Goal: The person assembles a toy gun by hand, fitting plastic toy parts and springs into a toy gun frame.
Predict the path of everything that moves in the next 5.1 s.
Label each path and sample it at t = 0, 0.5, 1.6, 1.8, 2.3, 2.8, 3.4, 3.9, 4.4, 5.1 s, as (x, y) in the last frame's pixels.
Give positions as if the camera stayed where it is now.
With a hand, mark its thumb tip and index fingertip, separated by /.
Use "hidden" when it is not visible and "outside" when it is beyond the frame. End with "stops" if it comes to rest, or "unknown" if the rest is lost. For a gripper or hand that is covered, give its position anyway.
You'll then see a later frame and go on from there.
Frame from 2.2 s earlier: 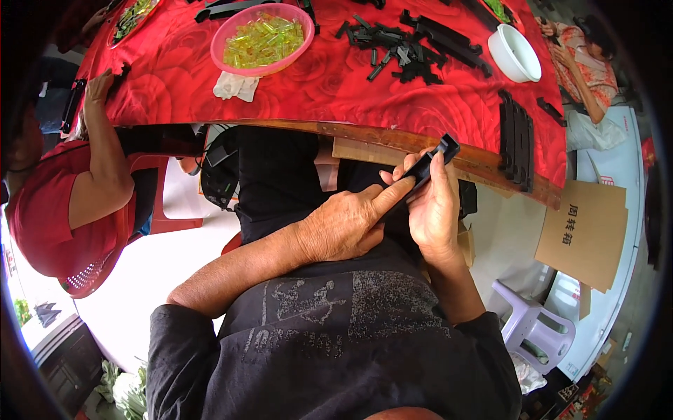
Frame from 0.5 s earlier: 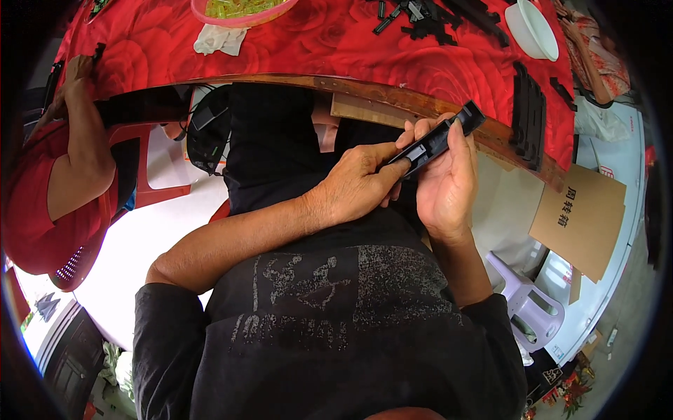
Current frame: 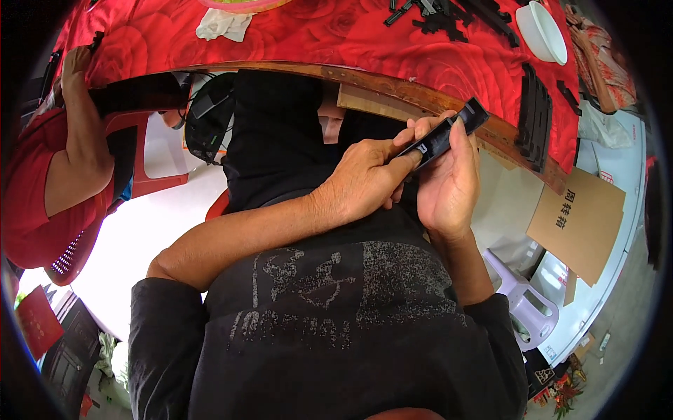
long black plastic toy gun frame: (431, 146) (432, 135) (430, 137) (430, 138) (435, 138) (438, 138) (435, 144) (440, 134) (422, 169) (418, 183)
left hand: (415, 156)/(409, 179) (418, 146)/(412, 158) (397, 186)/(422, 143) (398, 186)/(423, 144) (400, 188)/(425, 139) (399, 185)/(428, 138) (399, 191)/(413, 159) (413, 187)/(419, 156) (406, 133)/(431, 111) (391, 175)/(393, 161)
right hand: (463, 123)/(440, 119) (464, 115)/(440, 111) (458, 114)/(439, 118) (457, 118)/(434, 117) (468, 113)/(449, 113) (472, 114)/(454, 114) (471, 116)/(457, 117) (478, 107)/(452, 104) (444, 126)/(413, 130) (451, 176)/(414, 146)

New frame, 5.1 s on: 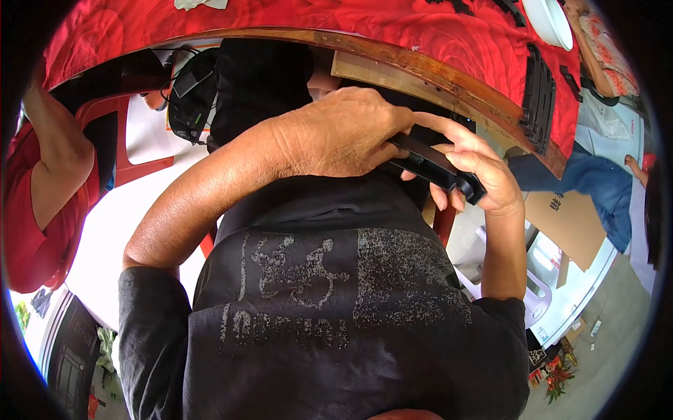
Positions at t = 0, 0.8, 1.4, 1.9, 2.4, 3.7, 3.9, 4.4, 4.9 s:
long black plastic toy gun frame: (421, 160) (424, 163) (440, 140) (456, 150) (457, 140) (422, 119) (425, 120) (413, 154) (420, 156)
left hand: (390, 150)/(392, 135) (398, 164)/(395, 151) (418, 155)/(428, 147) (428, 161)/(448, 143) (424, 157)/(430, 141) (405, 135)/(400, 107) (406, 136)/(399, 102) (392, 137)/(396, 121) (402, 151)/(391, 136)
right hand: (458, 153)/(415, 120) (453, 132)/(409, 125) (483, 101)/(468, 88) (513, 95)/(513, 84) (503, 75)/(500, 64) (445, 119)/(414, 90) (406, 160)/(410, 123) (420, 172)/(409, 146) (430, 166)/(417, 149)

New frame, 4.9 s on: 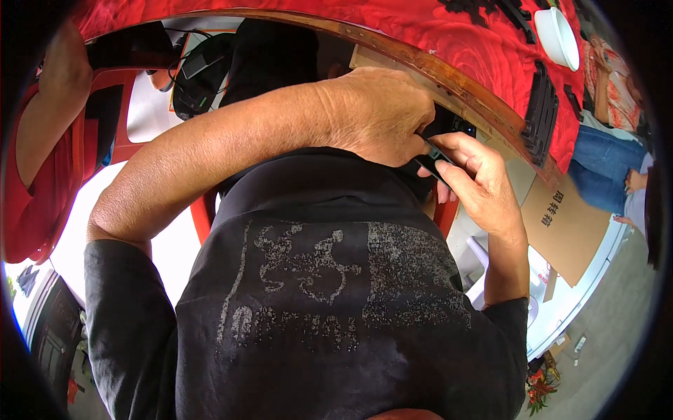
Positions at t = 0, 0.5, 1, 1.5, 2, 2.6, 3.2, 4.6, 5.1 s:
long black plastic toy gun frame: (429, 154) (417, 150) (413, 148) (409, 147) (405, 143) (407, 145) (408, 163) (414, 69) (413, 64)
left hand: (413, 148)/(403, 132) (401, 149)/(386, 136) (397, 148)/(387, 135) (379, 132)/(369, 117) (375, 130)/(367, 115) (396, 152)/(385, 135) (389, 164)/(386, 153) (412, 107)/(397, 64) (406, 103)/(400, 66)
right hand: (438, 165)/(426, 148) (429, 165)/(418, 150) (431, 163)/(417, 147) (433, 159)/(423, 145) (426, 158)/(419, 144) (424, 162)/(415, 148) (426, 175)/(413, 160) (432, 105)/(419, 77) (422, 105)/(415, 84)

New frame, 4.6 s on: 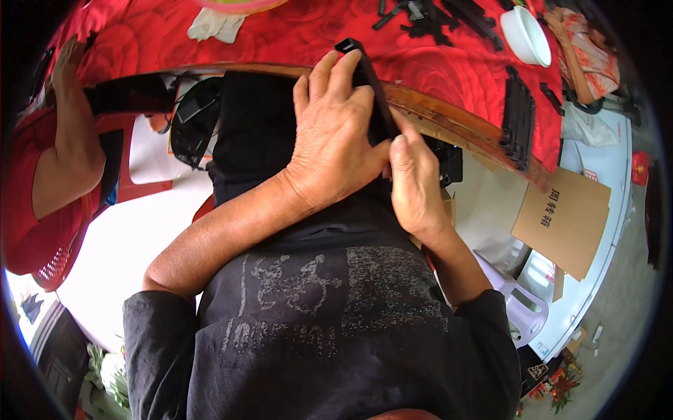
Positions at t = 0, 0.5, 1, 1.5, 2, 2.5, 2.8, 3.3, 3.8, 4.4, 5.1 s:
long black plastic toy gun frame: (379, 105) (378, 100) (395, 104) (506, 100) (509, 103) (519, 114) (519, 114) (514, 105) (512, 108) (503, 106) (504, 117)
left hand: (384, 139)/(365, 101) (378, 136)/(367, 103) (388, 138)/(390, 105) (374, 152)/(380, 140) (332, 147)/(333, 142) (327, 150)/(326, 145) (324, 149)/(324, 146) (323, 150)/(320, 149) stops
right hand: (398, 136)/(388, 110) (392, 136)/(385, 116) (409, 141)/(397, 121) (495, 113)/(509, 108) (505, 113)/(515, 110) (482, 40)/(494, 34) (467, 28)/(473, 19) (504, 101)/(520, 102) (507, 123)/(521, 125) (509, 128)/(504, 127) (510, 147)/(513, 149)

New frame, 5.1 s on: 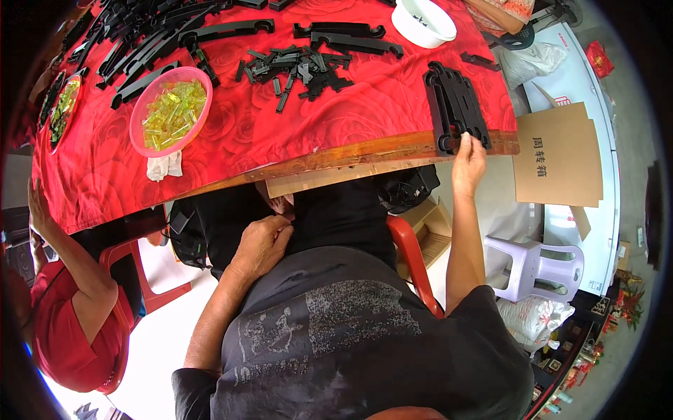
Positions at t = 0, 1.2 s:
right hand: (455, 135)/(461, 134) (474, 142)/(476, 131)

